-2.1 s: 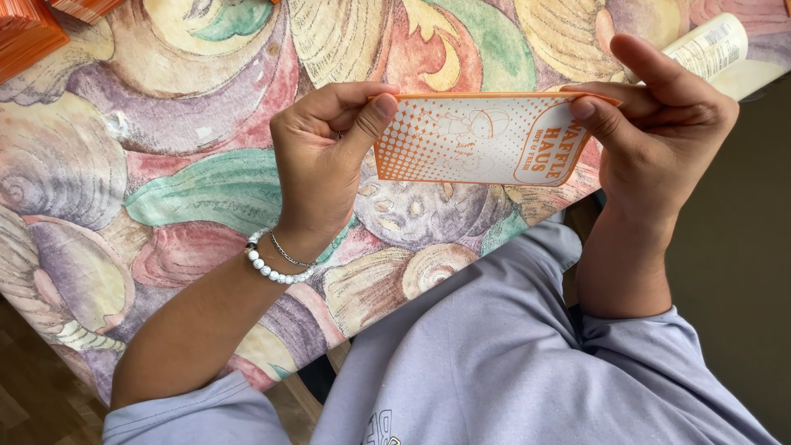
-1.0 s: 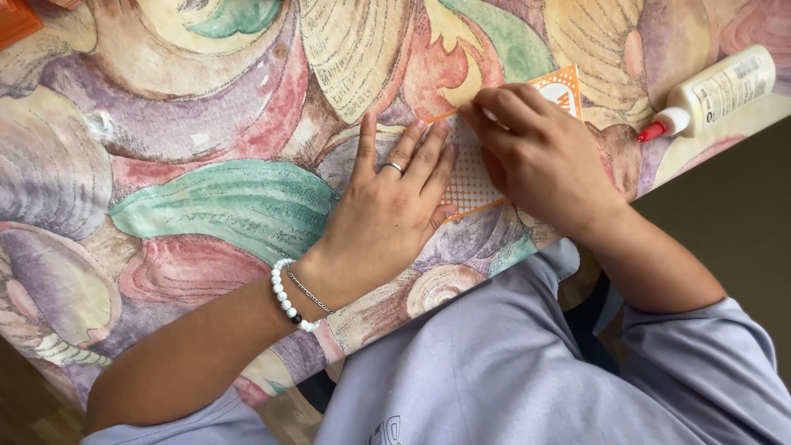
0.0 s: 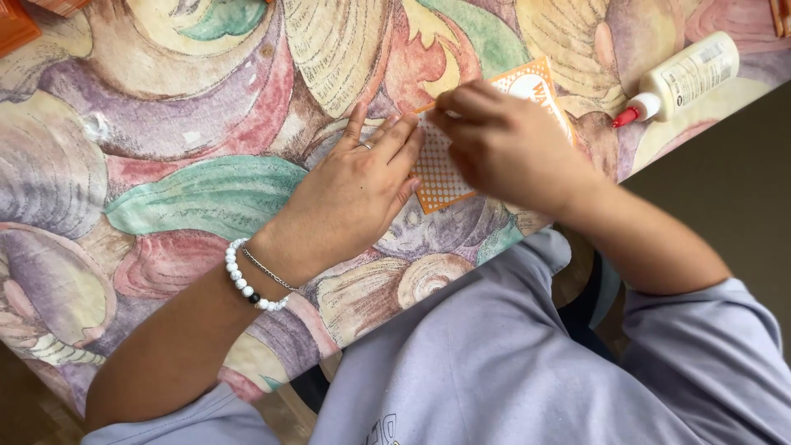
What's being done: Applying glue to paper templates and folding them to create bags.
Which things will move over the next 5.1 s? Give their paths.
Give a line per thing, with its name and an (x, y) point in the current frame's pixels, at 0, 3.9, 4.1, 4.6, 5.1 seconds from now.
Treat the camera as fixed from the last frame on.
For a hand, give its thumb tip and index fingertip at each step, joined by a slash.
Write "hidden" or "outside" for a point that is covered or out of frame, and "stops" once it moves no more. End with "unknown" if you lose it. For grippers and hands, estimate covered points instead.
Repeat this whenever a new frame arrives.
orange and white folded paper bag: (494, 133) hidden outside (500, 63) (497, 76)
left hand: (424, 182)/(425, 130) (527, 159)/(514, 81) (549, 114)/(513, 56) (470, 114)/(461, 70) (459, 115)/(437, 78)

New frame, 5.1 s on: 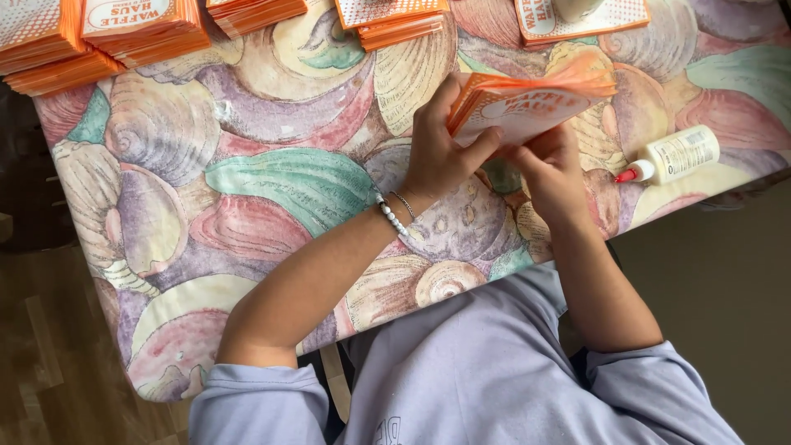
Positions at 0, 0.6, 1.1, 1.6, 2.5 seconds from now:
orange and white folded paper bag: (529, 109) (524, 101) (481, 79) (530, 119) (516, 50)
bottle with teal cap: (577, 7) (577, 7) (577, 7) (577, 7) outside
left hand: (498, 127)/(486, 100) (497, 126)/(486, 124) (487, 107)/(479, 103) (477, 110)/(486, 85) (455, 62)/(462, 58)
right hand: (504, 143)/(520, 111) (496, 143)/(512, 106) (518, 138)/(520, 124) (596, 124)/(593, 119) outside

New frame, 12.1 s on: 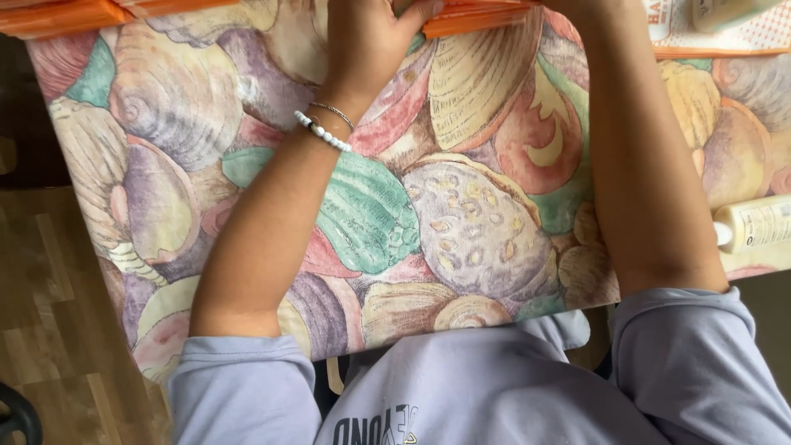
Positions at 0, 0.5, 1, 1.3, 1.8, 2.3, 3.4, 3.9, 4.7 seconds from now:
bunch of orange and white paper templates: hidden hidden (615, 98) (631, 97) (684, 106) (650, 117) (635, 129) (642, 138) (589, 100)
orange and white paper bag template: hidden hidden hidden hidden hidden hidden (611, 99) (617, 110) (629, 167)

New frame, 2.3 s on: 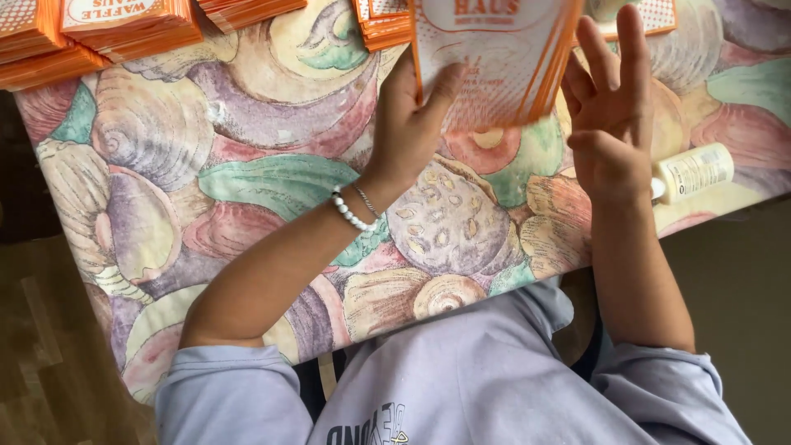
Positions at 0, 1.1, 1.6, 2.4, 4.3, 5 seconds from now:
white glue bottle with red nozzle: (692, 173) (692, 173) (692, 173) (692, 173) outside (580, 230)
bunch of orange and white paper templates: (494, 56) (525, 90) (535, 98) (486, 73) (486, 73) hidden
orange and white paper bag template: hidden (527, 84) (534, 92) (553, 138) (504, 156) (498, 155)
left hand: (463, 71)/(466, 47) (478, 94)/(473, 86) (489, 110)/(481, 103) (520, 108)/(563, 75) (484, 227)/(527, 181) (485, 227)/(533, 194)
right hand: (560, 130)/(620, 18) (554, 93)/(559, 98) (562, 93)/(566, 67) (587, 138)/(589, 147) outside/(749, 184) (528, 227)/(546, 208)

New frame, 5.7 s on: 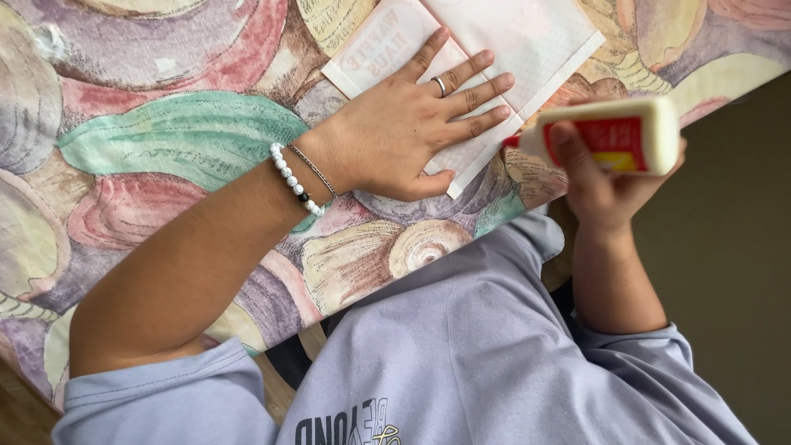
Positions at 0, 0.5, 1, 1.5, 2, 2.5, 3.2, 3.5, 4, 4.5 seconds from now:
white glue bottle with red nozzle: (599, 137) (568, 166) (566, 178) (563, 185) (576, 173) (603, 156) (625, 148) (636, 138) (727, 107) (715, 147)
orange and white paper bag template: (463, 72) (462, 71) (462, 71) (464, 71) (462, 70) (463, 71) (464, 71) (465, 69) (479, 80) (513, 58)
left hand: (453, 181)/(509, 112) (453, 179)/(507, 112) (453, 181)/(509, 111) (454, 181)/(510, 110) (456, 178)/(510, 111) (455, 179)/(510, 110) (456, 179)/(511, 108) (456, 179)/(511, 110) (455, 143)/(492, 90) (556, 83)/(578, 15)
right hand: (559, 121)/(582, 115) (533, 157)/(553, 137) (533, 168)/(547, 149) (531, 175)/(557, 158) (548, 159)/(584, 145) (579, 134)/(639, 120) (600, 123)/(708, 115) (611, 113)/(721, 111) (768, 110)/(723, 87) (707, 134)/(765, 125)

